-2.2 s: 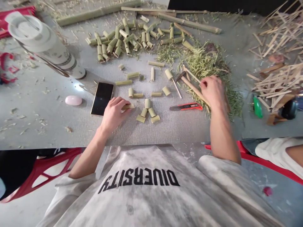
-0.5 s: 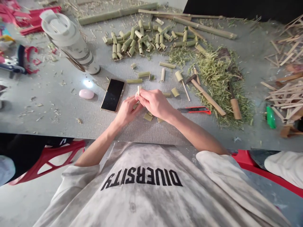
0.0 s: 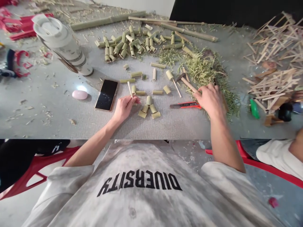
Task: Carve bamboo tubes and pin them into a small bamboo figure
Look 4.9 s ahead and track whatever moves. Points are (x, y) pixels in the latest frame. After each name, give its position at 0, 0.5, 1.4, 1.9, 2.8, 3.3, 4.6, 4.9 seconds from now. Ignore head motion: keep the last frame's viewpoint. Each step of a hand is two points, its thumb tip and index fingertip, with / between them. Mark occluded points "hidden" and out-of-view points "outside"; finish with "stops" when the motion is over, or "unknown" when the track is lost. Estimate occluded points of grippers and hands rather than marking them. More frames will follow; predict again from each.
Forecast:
short hollow bamboo tube: (134, 105) (136, 103) (135, 102) (136, 102) (130, 96) hidden (147, 50) (148, 51)
long thin bamboo stick: (130, 90) (131, 86) (132, 87) (132, 87) (148, 110) (167, 47) (163, 57) (164, 57)
wooden-handled hammer: (192, 88) (184, 90) (157, 97) (168, 64) (188, 78) stops
left hand: (137, 96)/(139, 104) (137, 95)/(139, 102) (136, 95)/(138, 103) (137, 96)/(138, 103) (130, 98)/(136, 93) unknown

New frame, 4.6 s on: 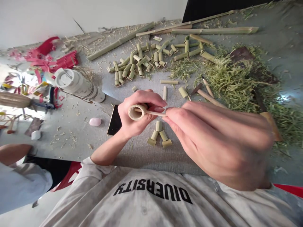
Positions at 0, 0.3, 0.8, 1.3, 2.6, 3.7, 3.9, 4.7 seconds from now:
short hollow bamboo tube: (137, 112) (138, 112) (142, 111) (149, 114) (127, 116) (120, 127) (118, 128) (123, 128)
long thin bamboo stick: (159, 114) (159, 114) (160, 110) hidden (132, 133) (128, 140) (126, 141) (130, 141)
wooden-handled hammer: (208, 97) (208, 97) (208, 97) (208, 97) (208, 97) (230, 90) (200, 103) (154, 128)
left hand: (159, 115)/(161, 105) (161, 111)/(163, 106) (163, 111)/(167, 96) (170, 124)/(172, 100) (140, 123)/(137, 112) (126, 131)/(128, 121) (123, 133)/(123, 125) (128, 132)/(126, 127)
right hand: (170, 113)/(172, 127) (170, 115)/(173, 129) (165, 109)/(166, 116) (156, 113)/(159, 114) (148, 123)/(147, 117) (230, 102)/(234, 106) (216, 120)/(222, 130) (170, 152)/(178, 148)

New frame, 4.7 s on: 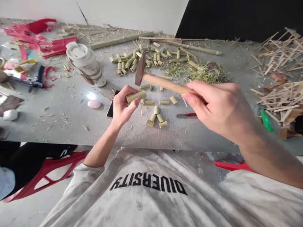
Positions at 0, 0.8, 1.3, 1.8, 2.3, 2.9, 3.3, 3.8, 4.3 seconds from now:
short hollow bamboo tube: (136, 96) (137, 99) (137, 96) (139, 94) (138, 94) (119, 109) (129, 113) (139, 119) (117, 94)
long thin bamboo stick: (141, 108) (139, 110) (139, 107) (143, 105) (140, 105) (164, 124) (168, 127) (176, 124) hidden
wooden-handled hammer: (170, 85) (168, 88) (168, 89) (170, 90) (175, 88) (202, 101) (195, 95) stops
left hand: (142, 98)/(138, 97) (142, 101)/(138, 99) (142, 97)/(138, 96) (144, 97)/(139, 96) (143, 94)/(138, 94) (120, 111)/(128, 107) (126, 112)/(133, 110) (148, 125)/(146, 119) (124, 95)/(128, 105)
right hand: (185, 93)/(186, 100) (184, 100)/(185, 107) (186, 97)/(187, 104) (187, 96)/(188, 104) (192, 96)/(195, 103) (201, 105)/(206, 107) (200, 106)/(194, 103) (183, 137)/(172, 140) unknown

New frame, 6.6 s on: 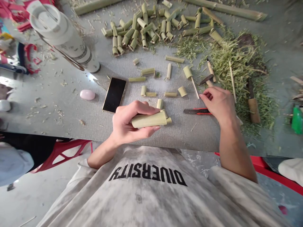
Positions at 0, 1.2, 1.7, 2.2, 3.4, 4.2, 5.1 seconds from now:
short hollow bamboo tube: (149, 120) (141, 125) (135, 127) (143, 120) (155, 124) (150, 119) (196, 73)
red and black utility knife: (202, 112) (202, 112) (202, 111) (202, 112) (202, 112) (202, 113) (224, 89)
left hand: (164, 134)/(160, 117) (141, 127)/(148, 123) (134, 125)/(145, 128) (138, 122)/(145, 121) (154, 133)/(147, 129) (151, 126)/(134, 120) (216, 80)/(179, 56)
right hand: (201, 95)/(203, 98) (201, 99)/(202, 102) (197, 112)/(204, 108) (198, 114)/(204, 111) (198, 114)/(205, 111) (197, 115)/(204, 113) unknown

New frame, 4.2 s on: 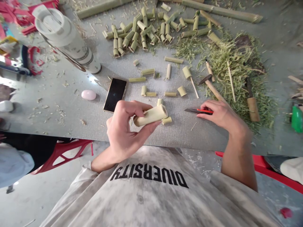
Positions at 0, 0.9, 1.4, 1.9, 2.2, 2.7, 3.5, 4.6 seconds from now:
short hollow bamboo tube: (151, 116) (194, 68) (174, 57) (178, 60) (178, 34) (167, 44) (182, 40) (175, 14)
red and black utility knife: (201, 112) (214, 93) (241, 54) (239, 61) (265, 37) (216, 62) (207, 63) (191, 52)
left hand: (151, 124)/(135, 117) (212, 73)/(177, 53) (181, 72)/(171, 48) (186, 71)/(169, 53) (190, 37)/(167, 26) (158, 17)/(170, 27) (183, 36)/(178, 30) (181, 22)/(179, 5)

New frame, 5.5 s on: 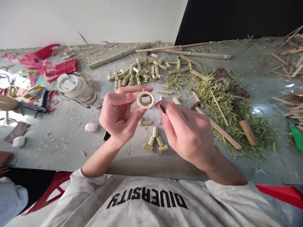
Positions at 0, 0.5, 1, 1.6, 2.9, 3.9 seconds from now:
short hollow bamboo tube: (145, 101) (150, 117) (150, 107) (150, 100) (150, 103) (152, 116)
red and black utility knife: (162, 108) (167, 116) (166, 113) (164, 109) (163, 111) (178, 137)
left hand: (146, 111)/(132, 100) (149, 120)/(139, 120) (147, 113)/(137, 104) (150, 111)/(150, 86) (151, 111)/(157, 95) (151, 116)/(156, 105)
right hand: (164, 113)/(158, 115) (158, 117)/(153, 119) (160, 115)/(155, 118) (163, 115)/(154, 113) (163, 116)/(158, 115) (158, 119)/(164, 134)

